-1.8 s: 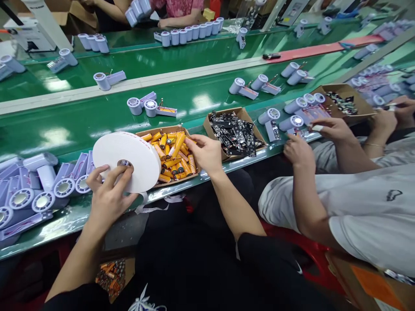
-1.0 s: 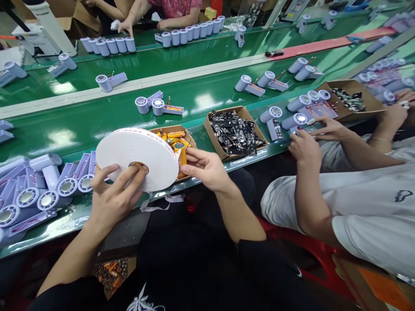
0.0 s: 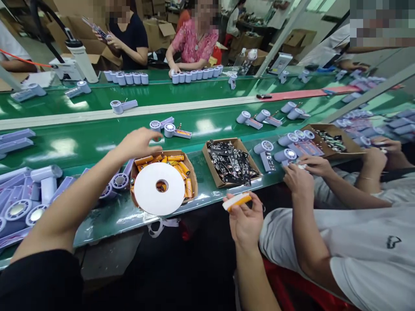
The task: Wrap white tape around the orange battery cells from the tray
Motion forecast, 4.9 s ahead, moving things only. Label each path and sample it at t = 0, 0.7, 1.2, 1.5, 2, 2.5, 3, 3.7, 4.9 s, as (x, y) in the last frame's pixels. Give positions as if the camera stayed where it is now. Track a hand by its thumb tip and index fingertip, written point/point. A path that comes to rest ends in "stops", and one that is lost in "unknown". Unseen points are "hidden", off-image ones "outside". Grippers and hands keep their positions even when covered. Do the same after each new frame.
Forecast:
white tape roll: (160, 187) (160, 187) (160, 187) (160, 187) (160, 187) (160, 187) (149, 181) (109, 183) (144, 186)
orange battery cell: (239, 201) (216, 175) (159, 127) (160, 131) (164, 134) (168, 137) stops
orange battery cell: hidden hidden hidden hidden hidden hidden hidden (157, 171) (194, 178)
lavender fan housing: (161, 124) (147, 140) (150, 137) (152, 138) (155, 139) (160, 136) stops
left hand: (159, 150)/(161, 138) (140, 145)/(147, 141) (143, 148)/(153, 134) (147, 147)/(157, 134) (153, 144)/(160, 134) (152, 186)/(162, 168) (138, 199)/(147, 185) (118, 207)/(112, 189) (147, 213)/(158, 194)
right hand: (229, 201)/(244, 192) (209, 180)/(222, 166) (156, 131)/(158, 120) (160, 135)/(158, 126) (159, 144)/(159, 139) (186, 171)/(181, 168) (150, 257)/(149, 243) (151, 178)/(156, 172) (193, 176)/(187, 166)

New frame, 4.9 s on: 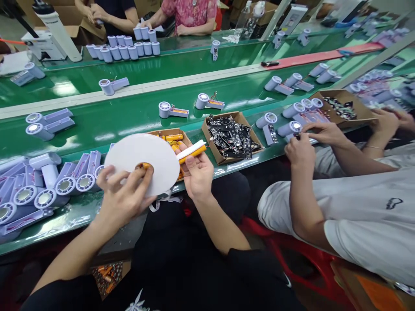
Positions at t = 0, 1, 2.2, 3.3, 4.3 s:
white tape roll: (142, 166) (164, 155) (164, 155) (164, 155) (171, 160)
orange battery cell: (192, 154) (230, 149) hidden (183, 111) (183, 111)
lavender fan housing: hidden (132, 131) (155, 124) (175, 110) (175, 110)
left hand: (148, 191)/(156, 172) (127, 143)/(130, 135) (153, 115)/(154, 117) (179, 188)/(183, 164) (158, 183)/(184, 173)
right hand: (191, 150)/(185, 142) (218, 150)/(234, 138) (158, 128)/(154, 124) (206, 180)/(205, 170) (205, 175)/(200, 169)

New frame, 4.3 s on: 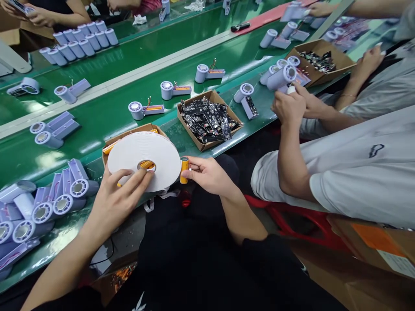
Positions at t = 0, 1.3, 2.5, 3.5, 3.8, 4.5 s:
white tape roll: (144, 162) (145, 162) (145, 162) (145, 162) (145, 162) (138, 150)
orange battery cell: (184, 170) (186, 123) (131, 120) hidden hidden (126, 113)
lavender fan housing: (56, 136) (108, 124) (120, 126) (132, 124) (127, 121) (116, 117)
left hand: (137, 189)/(157, 174) (109, 133)/(113, 130) (126, 121)/(128, 121) (134, 116)/(138, 115) (134, 114)/(137, 111) (136, 183)/(138, 157)
right hand: (179, 171)/(176, 165) (183, 130)/(196, 115) (133, 127)/(130, 120) (135, 125)/(139, 121) (131, 119)/(131, 118) (249, 102)/(247, 117)

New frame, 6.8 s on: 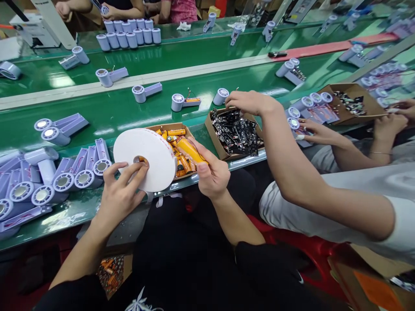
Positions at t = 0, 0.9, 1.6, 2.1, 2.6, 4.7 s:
white tape roll: (144, 160) (156, 162) (163, 159) (163, 159) (163, 159) (154, 148)
orange battery cell: (191, 152) (210, 150) (270, 182) (250, 153) (171, 105) (193, 102)
lavender fan housing: (146, 92) (146, 92) (159, 81) (155, 107) (156, 110) (185, 98)
left hand: (139, 182)/(150, 164) (166, 187)/(172, 170) (162, 96)/(161, 88) (152, 115)/(155, 113) (158, 106)/(160, 105) (155, 178)/(162, 154)
right hand: (196, 164)/(190, 145) (209, 146)/(204, 136) (268, 182)/(280, 177) (241, 149)/(251, 138) (165, 108)/(165, 100) (178, 203)/(178, 194)

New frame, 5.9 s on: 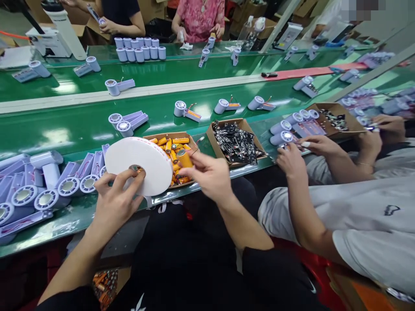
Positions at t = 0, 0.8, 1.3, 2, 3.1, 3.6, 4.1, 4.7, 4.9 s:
white tape roll: (139, 167) (158, 155) stops
orange battery cell: (193, 114) (193, 114) (207, 112) (206, 116) (230, 105) stops
orange battery cell: (185, 162) (252, 158) (226, 209) (244, 185) hidden hidden (230, 202) stops
lavender fan housing: (186, 111) (186, 111) (200, 110) (201, 113) (228, 93) stops
lavender fan housing: (132, 125) (132, 125) (132, 125) (132, 125) (132, 125) (132, 125) (132, 125) (177, 117) (176, 116)
left hand: (136, 190)/(146, 171) (160, 188)/(160, 162) (207, 110)/(197, 108) (203, 114)/(197, 114) unknown
right hand: (175, 175)/(179, 156) (252, 160)/(250, 150) (223, 216)/(219, 206) (294, 146)/(300, 141) (289, 141)/(293, 149) unknown

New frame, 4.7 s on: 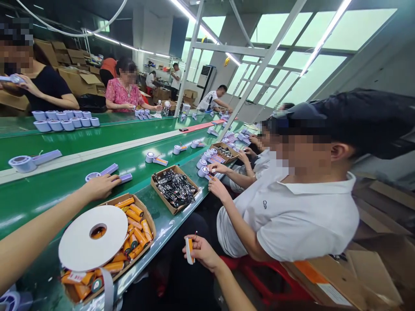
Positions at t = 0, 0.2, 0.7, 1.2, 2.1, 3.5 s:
white tape roll: (95, 236) (95, 236) (95, 236) (95, 236) (95, 236) (4, 308)
orange battery cell: (190, 250) (189, 251) (151, 185) (135, 176) (138, 176) (143, 182)
lavender fan housing: (118, 181) (117, 180) (119, 185) (124, 184) (131, 180) (136, 180)
left hand: (113, 189)/(122, 184) (115, 188)/(116, 185) (121, 182)/(119, 185) (125, 179)/(126, 180) (132, 175)/(133, 176) outside/(15, 310)
right hand: (189, 256)/(184, 239) (188, 256)/(183, 239) (147, 194)/(150, 177) (134, 183)/(131, 174) (139, 184)/(135, 176) (118, 282)/(114, 281)

